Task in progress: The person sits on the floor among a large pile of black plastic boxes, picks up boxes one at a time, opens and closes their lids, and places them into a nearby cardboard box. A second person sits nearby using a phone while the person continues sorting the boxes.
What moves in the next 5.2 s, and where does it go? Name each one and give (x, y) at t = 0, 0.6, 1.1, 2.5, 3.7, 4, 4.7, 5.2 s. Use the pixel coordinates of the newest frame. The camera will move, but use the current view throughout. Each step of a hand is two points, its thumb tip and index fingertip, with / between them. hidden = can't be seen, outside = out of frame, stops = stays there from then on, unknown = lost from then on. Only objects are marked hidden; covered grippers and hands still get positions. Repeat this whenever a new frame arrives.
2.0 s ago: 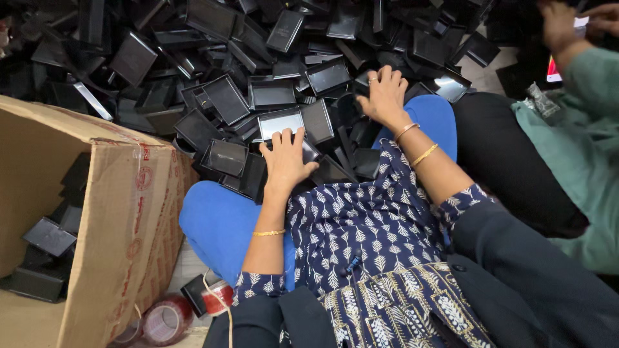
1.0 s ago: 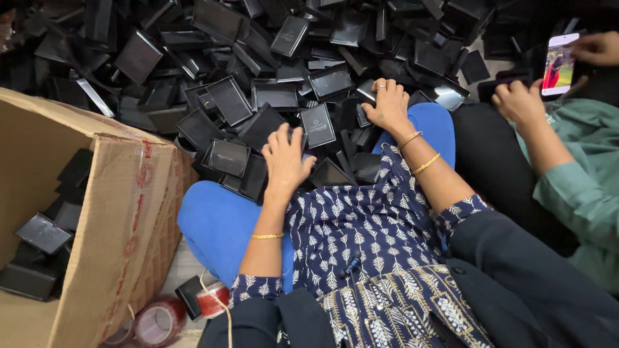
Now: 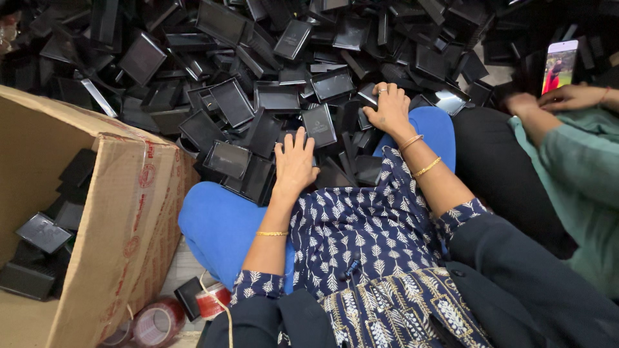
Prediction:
black plastic box half with ribbed edge: (368, 95) (370, 94) (369, 109) (368, 123) (388, 120) (397, 120) (374, 93) (378, 91)
black plastic lid with logo: (319, 126) (311, 117) stops
left hand: (317, 172)/(311, 140) (322, 176)/(311, 153) (289, 134)/(284, 137) (359, 156)/(356, 129) (359, 145)/(351, 143) (347, 130)/(330, 111) (342, 120)/(337, 120) (352, 121)/(337, 116)
right hand: (364, 110)/(376, 90) (363, 108)/(381, 93) (367, 131)/(378, 105) (368, 145)/(378, 119) (384, 141)/(396, 117) (390, 137)/(403, 113) (362, 104)/(383, 84) (367, 108)/(373, 85)

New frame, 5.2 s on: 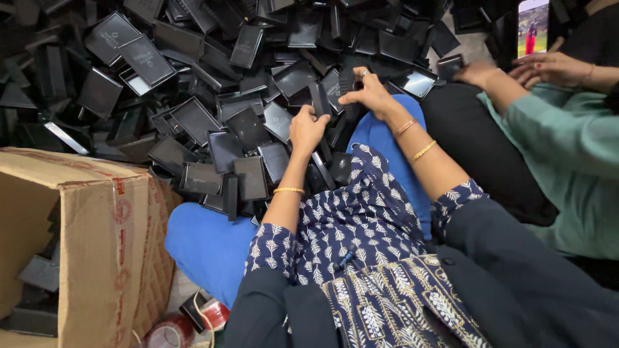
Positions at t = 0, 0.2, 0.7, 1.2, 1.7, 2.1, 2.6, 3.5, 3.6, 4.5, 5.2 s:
black plastic box half with ribbed edge: (348, 82) (364, 72) (362, 77) (358, 77) (357, 79) (356, 79) (354, 81) (343, 97) (341, 99) (380, 86) (387, 105)
black plastic box lid: (319, 99) (317, 87) (330, 100) (239, 123) hidden hidden hidden hidden hidden hidden hidden
left hand: (328, 116)/(313, 113) (312, 103)/(307, 100) (320, 102)/(317, 98) (237, 134)/(216, 134) (342, 140)/(332, 125) (334, 123)/(327, 122) (326, 108)/(323, 107) (333, 115)/(330, 117) (333, 116)/(329, 117) (321, 111)/(313, 107) (294, 93)/(285, 86)
right hand: (340, 102)/(343, 76) (353, 86)/(362, 61) (353, 89)/(361, 61) (347, 92)/(357, 62) (347, 92)/(356, 62) (343, 96)/(352, 65) (342, 100)/(351, 68) (336, 119)/(342, 77) (335, 121)/(341, 76) (369, 102)/(380, 68) (381, 117)/(386, 82)

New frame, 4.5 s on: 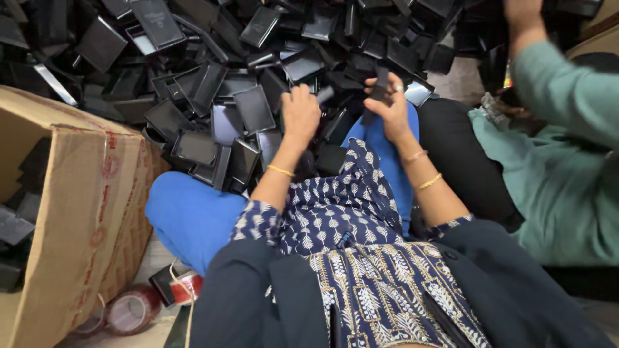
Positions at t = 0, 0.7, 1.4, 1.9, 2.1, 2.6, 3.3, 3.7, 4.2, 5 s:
black plastic box half with ribbed edge: (379, 89) (377, 87) (364, 81) (361, 84) (362, 85) (292, 122) (281, 112) (284, 127) (237, 153) outside
black plastic box lid: hidden hidden hidden hidden (358, 97) (326, 131) (339, 131) (360, 125) (347, 87) outside
left hand: (319, 104)/(312, 99) (297, 81)/(289, 73) (325, 87)/(321, 76) (361, 105)/(359, 93) (351, 115)/(349, 109) (332, 145)/(324, 101) (349, 145)/(334, 114) (365, 141)/(358, 112) (349, 113)/(340, 84) (211, 104)/(207, 94)
right hand: (367, 102)/(382, 72) (376, 117)/(386, 86) (375, 122)/(383, 92) (375, 119)/(379, 93) (369, 120)/(377, 91) (339, 160)/(331, 121) (349, 150)/(353, 98) (364, 142)/(375, 90) (388, 76)/(365, 46) (334, 123)/(331, 98)

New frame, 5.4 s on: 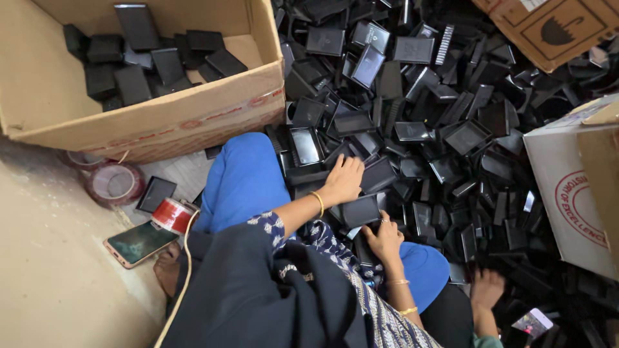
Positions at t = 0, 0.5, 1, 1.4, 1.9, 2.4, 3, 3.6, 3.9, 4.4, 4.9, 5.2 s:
black plastic box half with ribbed edge: hidden (381, 209) (342, 168) (336, 172) (319, 174) (312, 179) (300, 171) (333, 186) (341, 200) (346, 215) (367, 214) (341, 190)
left hand: (358, 187)/(359, 163) (386, 234)/(395, 191) (348, 175)/(344, 149) (343, 187)/(342, 153) (326, 193)/(327, 160) (318, 200)/(321, 164) (304, 189)/(308, 155) (311, 194)/(326, 169) (315, 206)/(332, 181) (332, 228)/(347, 196) (356, 249)/(366, 204) (334, 202)/(338, 179)
right hand: (363, 228)/(382, 211) (370, 226)/(370, 221) (317, 221)/(333, 198) (344, 209)/(360, 191) (403, 177)/(445, 171) (323, 192)/(336, 183) (289, 194)/(310, 169) (336, 203)/(360, 183) (351, 214)/(370, 190) (358, 226)/(363, 202) (398, 211)/(386, 203) (370, 195)/(369, 186)

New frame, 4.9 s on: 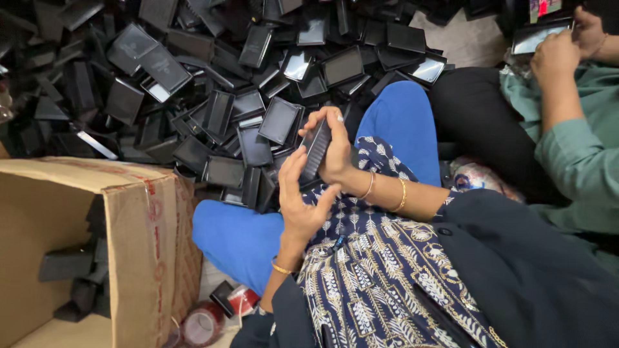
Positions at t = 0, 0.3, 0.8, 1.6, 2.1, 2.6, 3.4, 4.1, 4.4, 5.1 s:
black plastic box half with ribbed edge: (314, 152) (283, 163) (55, 325) hidden hidden hidden hidden hidden hidden hidden
black plastic box half: (280, 120) (280, 120) (280, 120) (290, 115) (284, 124) (277, 129) (229, 158) (255, 161) stops
black plastic box half: hidden hidden hidden hidden (327, 149) (343, 125) (290, 124) hidden hidden hidden
left hand: (336, 185)/(299, 156) (290, 176)/(270, 162) (78, 256)/(19, 307) (294, 129)/(278, 89) (269, 140)/(250, 130) (258, 143)/(253, 139) (200, 183)/(210, 161) (249, 174)/(242, 167) (245, 177)/(239, 168) (240, 182)/(240, 172)
right hand: (332, 112)/(319, 120) (301, 137)/(295, 128) (328, 151)/(329, 134) (351, 185)/(337, 148) (343, 152)/(323, 120) (337, 130)/(340, 98) (305, 138)/(288, 118) (314, 140)/(317, 132) (312, 134)/(305, 115) (314, 77)/(301, 58)

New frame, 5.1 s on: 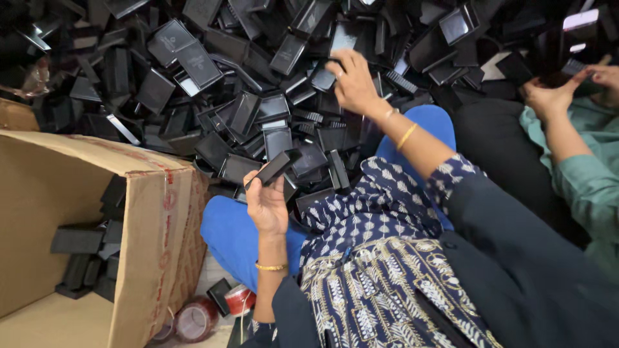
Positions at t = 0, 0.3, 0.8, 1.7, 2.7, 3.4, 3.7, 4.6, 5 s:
black plastic box half: (274, 168) (268, 183) (279, 166) (282, 142) (273, 145) (309, 153) (330, 155) (319, 161) (306, 177)
black plastic box tray: hidden hidden hidden hidden (400, 57) (355, 129) (334, 112) hidden hidden
left hand: (254, 182)/(255, 173) (242, 186)/(256, 179) (247, 170)/(276, 158) (264, 163)/(285, 140) (263, 167)/(276, 144) (319, 174)/(299, 151) (335, 178)/(318, 152) (344, 202)/(335, 176) (322, 191)/(297, 174)
right hand: (338, 89)/(328, 69) (352, 65)/(327, 44) (348, 138)/(337, 114) (314, 157)/(308, 116) (389, 96)/(394, 90) (369, 149)/(370, 137) (357, 146)/(350, 129) (366, 155)/(361, 138) (351, 159)/(337, 138)

